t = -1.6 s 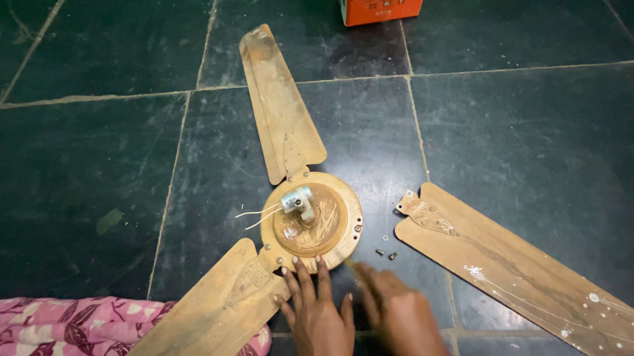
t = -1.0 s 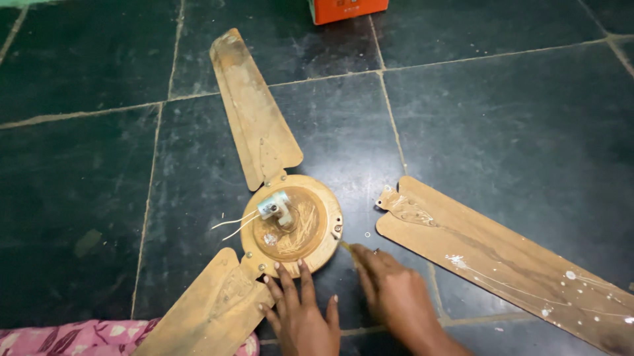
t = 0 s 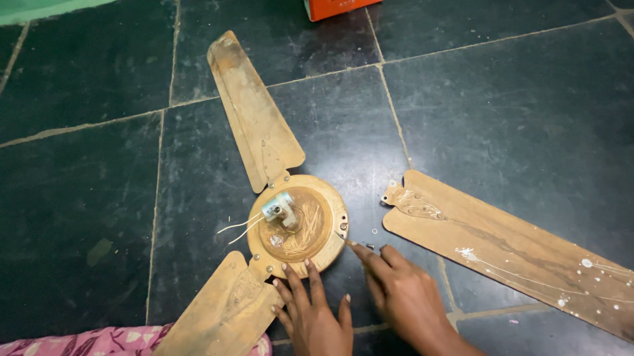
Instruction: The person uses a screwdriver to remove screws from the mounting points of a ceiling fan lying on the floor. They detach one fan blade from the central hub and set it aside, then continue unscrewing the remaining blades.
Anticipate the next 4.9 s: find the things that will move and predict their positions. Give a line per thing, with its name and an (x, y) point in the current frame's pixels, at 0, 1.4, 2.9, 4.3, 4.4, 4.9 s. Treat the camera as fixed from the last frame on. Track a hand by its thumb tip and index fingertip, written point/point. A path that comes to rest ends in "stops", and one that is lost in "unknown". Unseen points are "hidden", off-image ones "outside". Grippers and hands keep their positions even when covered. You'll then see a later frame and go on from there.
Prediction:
yellow-handled screwdriver: (360, 253) (353, 274) (355, 268) (345, 270) stops
left hand: (347, 297)/(306, 258) (349, 299)/(307, 258) (319, 289)/(274, 256) (335, 291)/(292, 257) stops
right hand: (370, 276)/(356, 242) (360, 306)/(350, 284) (361, 287)/(353, 252) (354, 294)/(344, 259) stops

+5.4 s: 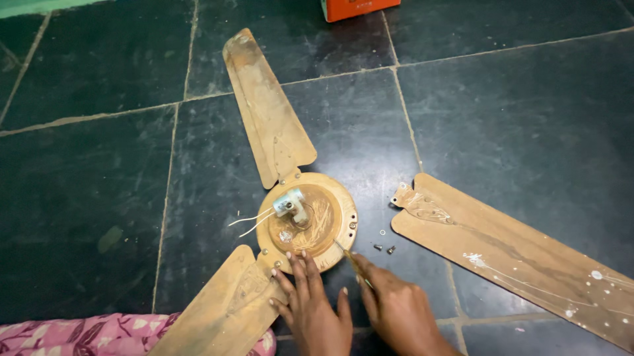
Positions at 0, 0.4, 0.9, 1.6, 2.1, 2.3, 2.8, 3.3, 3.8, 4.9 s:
yellow-handled screwdriver: (355, 263) (358, 265) (356, 264) (350, 269) (342, 273) (361, 261) (342, 271) (353, 274) (357, 266) (351, 284)
left hand: (344, 288)/(302, 248) (346, 289)/(303, 248) (344, 288)/(302, 247) (344, 287)/(303, 247) (343, 286)/(301, 247) (336, 280)/(310, 247) (338, 288)/(342, 276) (345, 287)/(358, 281) (328, 285)/(328, 272) (333, 285)/(329, 273)
right hand: (361, 288)/(356, 257) (367, 286)/(361, 252) (361, 287)/(359, 257) (355, 292)/(349, 260) (351, 298)/(343, 267) (368, 281)/(365, 250) (356, 280)/(347, 257) (363, 285)/(349, 262) (370, 275)/(359, 260) (369, 307)/(353, 275)

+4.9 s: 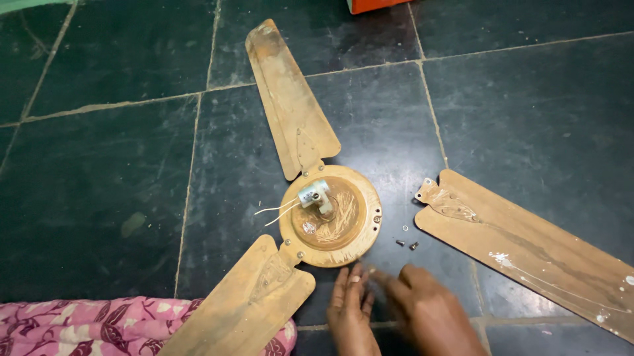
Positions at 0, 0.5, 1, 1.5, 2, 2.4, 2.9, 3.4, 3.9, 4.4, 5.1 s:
yellow-handled screwdriver: (374, 278) (371, 277) (371, 279) (367, 271) (369, 278) (367, 275) (366, 279) (364, 276) (364, 277) (362, 276) (357, 292)
left hand: (354, 279)/(347, 266) (362, 285)/(361, 268) (357, 284)/(370, 269) (355, 283)/(370, 267) (353, 279)/(368, 265) (351, 278)/(369, 265) (349, 277)/(367, 262) (350, 279)/(366, 263) (349, 279)/(365, 263) (348, 279)/(364, 263) (347, 278)/(359, 274)
right hand: (392, 301)/(376, 269) (387, 311)/(372, 267) (384, 307)/(370, 273) (385, 302)/(370, 272) (383, 306)/(367, 272) (384, 300)/(367, 268) (378, 305)/(367, 277) (380, 302)/(366, 276) (380, 303)/(367, 277) (378, 301)/(364, 274) (362, 308)/(357, 274)

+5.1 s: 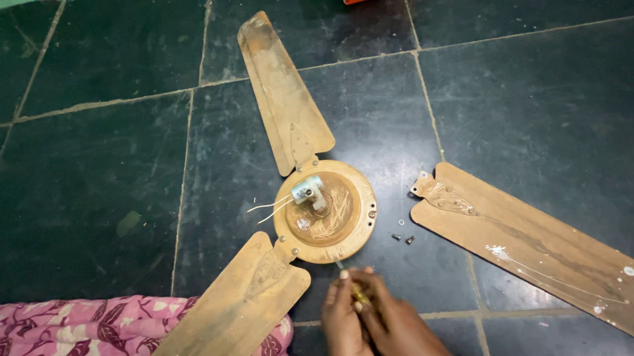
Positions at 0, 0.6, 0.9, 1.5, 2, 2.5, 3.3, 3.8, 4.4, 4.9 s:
yellow-handled screwdriver: (355, 288) (339, 292) (309, 266) (343, 277) (307, 274) (334, 274) (331, 272) (326, 273) (297, 273) (300, 275)
left hand: (345, 274)/(356, 270) (318, 275)/(329, 269) (325, 284)/(297, 251) (346, 288)/(335, 254) (312, 285)/(301, 254) (337, 288)/(328, 256) (337, 290)/(323, 254) (331, 288)/(317, 254) (309, 290)/(294, 260) (313, 297)/(294, 260)
right hand: (359, 304)/(354, 270) (385, 279)/(381, 253) (379, 268)/(370, 230) stops

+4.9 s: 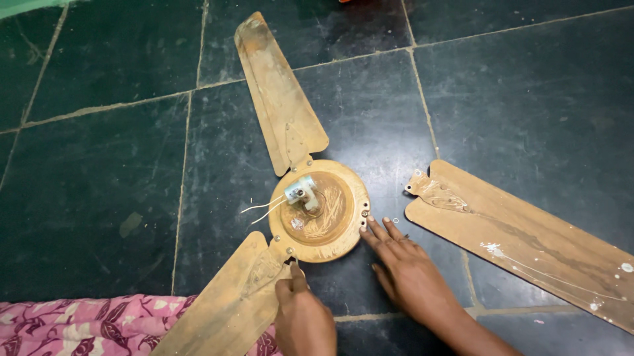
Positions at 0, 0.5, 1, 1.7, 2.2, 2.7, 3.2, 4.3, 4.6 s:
yellow-handled screwdriver: (299, 276) (308, 279) (349, 267) (400, 234) (347, 285) (380, 259) (387, 253) (382, 258) (374, 261)
left hand: (312, 298)/(293, 261) (314, 285)/(307, 259) (350, 274)/(338, 248) (302, 280)/(285, 269) (304, 276)/(285, 260) (372, 287)/(330, 246) (375, 295)/(334, 248) stops
right hand: (375, 268)/(367, 227) (374, 273)/(364, 229) (351, 299)/(344, 284) (404, 255)/(404, 221) (358, 302)/(339, 271) (385, 280)/(371, 243) (391, 275)/(376, 236) (395, 281)/(378, 241) (386, 283)/(372, 244)

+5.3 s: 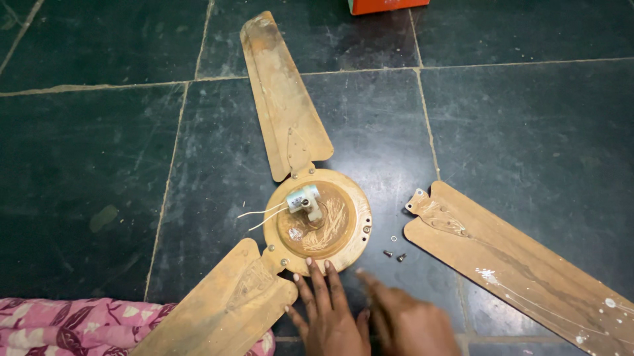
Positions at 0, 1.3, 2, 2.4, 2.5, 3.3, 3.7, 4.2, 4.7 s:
yellow-handled screwdriver: (365, 282) (375, 263) (376, 260) (369, 267) (376, 259) (373, 263) (368, 268) (382, 262) (377, 276)
right hand: (376, 306)/(365, 264) (382, 290)/(371, 249) (385, 282)/(375, 248) (381, 290)/(369, 250) (382, 291)/(371, 250) (384, 289)/(373, 248) (382, 299)/(369, 253) (389, 292)/(379, 251) (387, 300)/(379, 263)

